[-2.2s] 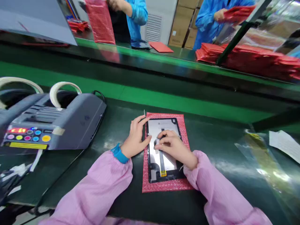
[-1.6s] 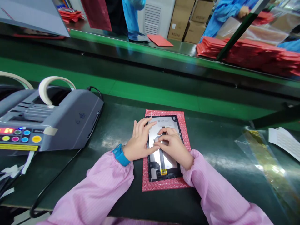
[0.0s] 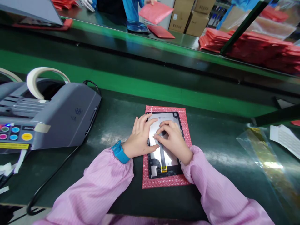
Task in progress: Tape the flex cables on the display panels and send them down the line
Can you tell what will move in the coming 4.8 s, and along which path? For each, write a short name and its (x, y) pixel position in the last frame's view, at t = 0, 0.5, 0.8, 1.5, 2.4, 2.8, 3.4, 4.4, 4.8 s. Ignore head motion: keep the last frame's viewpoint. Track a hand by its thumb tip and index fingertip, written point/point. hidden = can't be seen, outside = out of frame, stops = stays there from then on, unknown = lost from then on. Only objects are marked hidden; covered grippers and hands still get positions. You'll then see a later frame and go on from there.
display panel on red bubble sleeve: (165, 146) (165, 146) (165, 146) (165, 146) (166, 135) (169, 83) (160, 86) (146, 76) (146, 76)
white tape strip: (151, 113) (158, 123) (169, 121) (166, 125) (159, 118) hidden hidden hidden hidden
white tape strip: (21, 161) (21, 161) (21, 161) (21, 161) (21, 161) (21, 161) (21, 161) outside (56, 143)
left hand: (156, 144)/(157, 121) (151, 134)/(152, 118) (159, 136)/(164, 127) (161, 140)/(167, 132) (157, 132)/(159, 120) (145, 122)/(143, 112) (105, 155)/(108, 150) outside (28, 159)/(21, 149)
right hand: (154, 136)/(156, 135) (163, 120)/(160, 123) (173, 118)/(172, 122) (167, 123)/(166, 127) (178, 132)/(178, 130) (181, 85)/(181, 87) (165, 108)/(162, 104) (168, 121)/(170, 111) (168, 120)/(165, 113)

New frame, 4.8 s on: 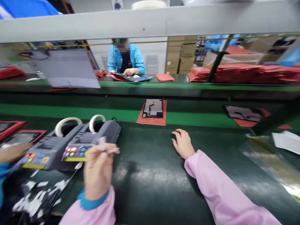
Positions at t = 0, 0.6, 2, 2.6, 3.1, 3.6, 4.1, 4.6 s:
display panel on red bubble sleeve: (245, 114) (245, 114) (208, 116) (169, 142) (171, 146) (180, 142) (182, 144) (174, 144)
white tape strip: (112, 150) (176, 152) (159, 131) (149, 134) (133, 130) (149, 135) (156, 138) hidden
white tape strip: (102, 142) (176, 139) (150, 124) (142, 127) (120, 125) (143, 131) (152, 130) hidden
left hand: (109, 153)/(103, 151) (174, 148)/(173, 145) (163, 138)/(153, 129) (158, 141)/(143, 132) (129, 131)/(130, 129) (156, 143)/(145, 136) (159, 144)/(153, 137) (163, 156)/(164, 141)
right hand: (174, 138)/(171, 133) (176, 142)/(173, 141) (203, 124)/(200, 123) (170, 149)/(168, 132) (182, 133)/(182, 133) (187, 138)/(188, 136) (190, 137)/(190, 133) (176, 141)/(175, 135)

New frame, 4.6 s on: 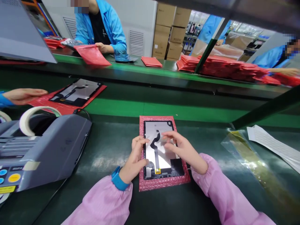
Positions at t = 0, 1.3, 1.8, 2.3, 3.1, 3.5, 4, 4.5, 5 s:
white tape strip: hidden hidden hidden (136, 128) hidden hidden (144, 135) (162, 130) (160, 133)
right hand: (163, 143)/(162, 135) (150, 138)/(155, 137) (151, 137)/(154, 134) (151, 140)/(152, 140) (152, 148)/(151, 148) (153, 148)/(153, 141) (156, 127)/(156, 126) (164, 128)/(165, 133) (162, 131)/(162, 135)

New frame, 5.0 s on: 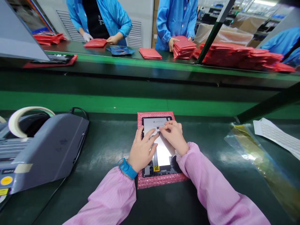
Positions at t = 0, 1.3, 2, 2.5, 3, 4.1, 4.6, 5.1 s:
clear film with yellow tape pieces: hidden hidden hidden (244, 202) (238, 179) (218, 171) (218, 167) (223, 153)
left hand: (155, 143)/(159, 135) (133, 143)/(135, 133) unknown
right hand: (160, 128)/(160, 132) (164, 94)/(167, 92) (49, 199)/(43, 156) unknown

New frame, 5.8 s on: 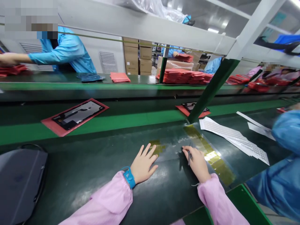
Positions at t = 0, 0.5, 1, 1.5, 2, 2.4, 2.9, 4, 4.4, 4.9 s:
display panel on red bubble sleeve: (193, 109) (186, 106) (183, 108) (127, 139) (114, 156) (118, 160) (121, 161) stops
black tweezers: (189, 157) (176, 159) (162, 161) (146, 163) (140, 149) (142, 155) (177, 152) (171, 158) (141, 181) (130, 184)
left hand: (158, 166)/(158, 158) (147, 155)/(151, 151) (142, 146)/(144, 146) (123, 144)/(129, 143) (106, 159)/(110, 155) (97, 154)/(100, 149) (116, 183)/(123, 167) (138, 171)/(147, 164) (105, 190)/(117, 178) (106, 205)/(115, 180)
right hand: (184, 149)/(182, 148) (178, 113)/(179, 112) (174, 107)/(174, 108) (143, 164)/(144, 158) (128, 149)/(139, 149) (130, 156)/(140, 155) (169, 147)/(173, 151) (162, 153)/(168, 160) (132, 176)/(138, 184) (120, 179)/(128, 188)

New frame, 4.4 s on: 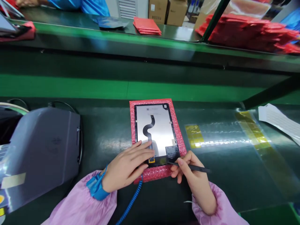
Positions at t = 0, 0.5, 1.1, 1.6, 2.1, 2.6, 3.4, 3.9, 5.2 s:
black tweezers: (189, 167) (175, 167) (174, 168) (177, 167) (191, 175) (189, 183) (162, 215) (183, 206) (154, 124)
white tape strip: outside outside outside outside outside outside outside (152, 215) (142, 131)
left hand: (145, 164)/(157, 155) (146, 177)/(154, 156) (146, 177)/(153, 156) (147, 174)/(156, 163) (62, 214)/(83, 190) outside outside (145, 207)/(152, 209) (138, 149)/(145, 142)
right hand: (178, 159)/(182, 167) (164, 158)/(169, 168) (163, 160)/(168, 169) (167, 157)/(171, 167) (181, 165)/(177, 159) (176, 170)/(171, 171) outside/(148, 213) (149, 222)/(173, 196) (143, 130)/(151, 125)

